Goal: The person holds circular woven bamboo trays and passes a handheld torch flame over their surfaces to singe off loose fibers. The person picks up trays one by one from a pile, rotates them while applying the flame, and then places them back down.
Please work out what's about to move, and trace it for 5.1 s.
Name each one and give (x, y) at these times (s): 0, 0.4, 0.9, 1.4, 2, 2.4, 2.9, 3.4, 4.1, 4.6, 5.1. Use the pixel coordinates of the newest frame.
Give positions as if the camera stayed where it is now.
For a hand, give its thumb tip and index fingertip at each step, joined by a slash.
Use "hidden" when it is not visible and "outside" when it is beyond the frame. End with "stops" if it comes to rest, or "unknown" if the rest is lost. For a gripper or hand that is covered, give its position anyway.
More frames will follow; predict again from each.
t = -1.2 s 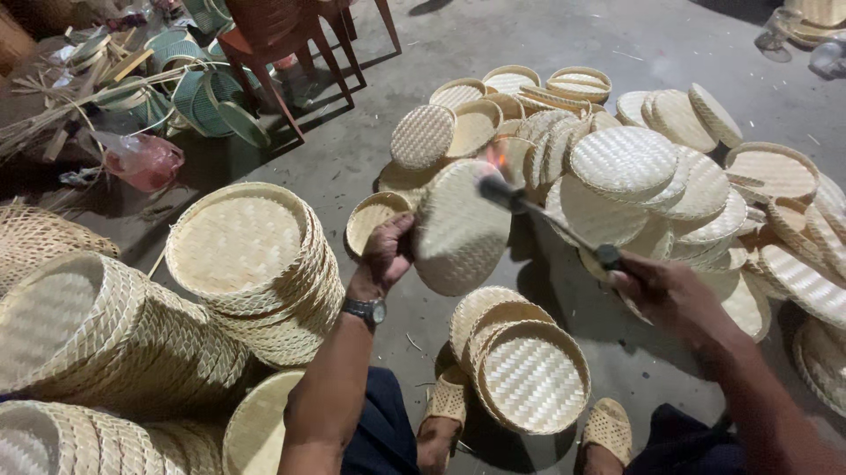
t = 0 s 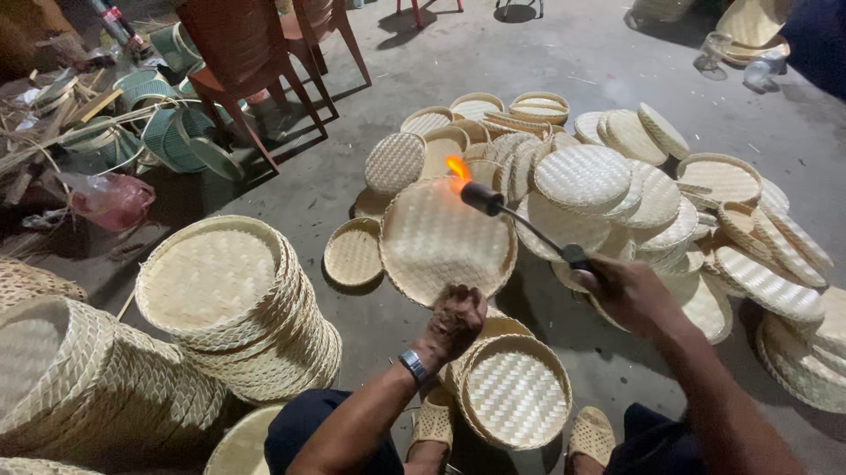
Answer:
round woven bamboo tray: (448, 243) (455, 243) (501, 262) (527, 328) (477, 260) (430, 209) (377, 190) (384, 200) (415, 214) (428, 225) (448, 246)
handheld gas torch: (535, 231) (548, 219) (588, 181) (557, 218) (565, 223) (501, 280) (490, 290) (518, 267) (555, 231) (571, 248) (548, 204)
left hand: (471, 305)/(473, 301) (483, 318)/(489, 303) (536, 355)/(528, 356) (481, 279)/(475, 245) (412, 240)/(422, 234) (361, 230)/(368, 222) (322, 229)/(320, 218) (325, 232)/(324, 222) (342, 221)/(351, 222) (359, 221)/(365, 223) (382, 227)/(389, 227)
right hand: (577, 276)/(571, 269) (574, 270)/(577, 257) (583, 256)/(590, 265) (588, 294)/(591, 293) (600, 279)/(592, 279) (549, 321)/(545, 307) (549, 327)/(547, 319) (565, 305)/(560, 301) (611, 271)/(608, 266) (627, 285)/(620, 277) (602, 244)/(598, 236)

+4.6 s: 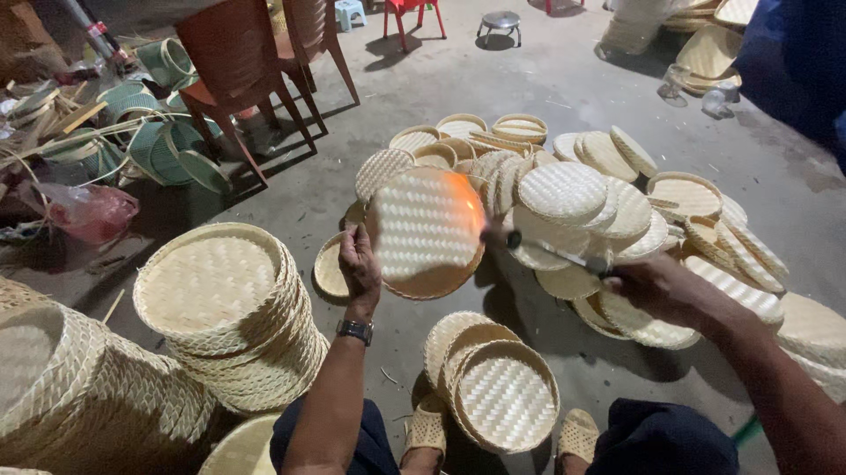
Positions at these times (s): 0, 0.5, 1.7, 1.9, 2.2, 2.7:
round woven bamboo tray: (426, 232) (445, 252) (424, 218) (428, 225) (447, 239) (433, 227)
handheld gas torch: (558, 252) (537, 211) (516, 277) (543, 232) (496, 244) (529, 275)
left hand: (361, 228)/(366, 230) (383, 234)/(389, 234) (362, 247)/(362, 226) (367, 242)/(369, 227) (380, 237)/(385, 229) (373, 241)/(374, 230)
right hand: (608, 284)/(602, 278) (586, 246)/(581, 240) (566, 303)/(555, 298) (582, 272)/(583, 270) (558, 278)/(550, 266) (585, 318)/(576, 314)

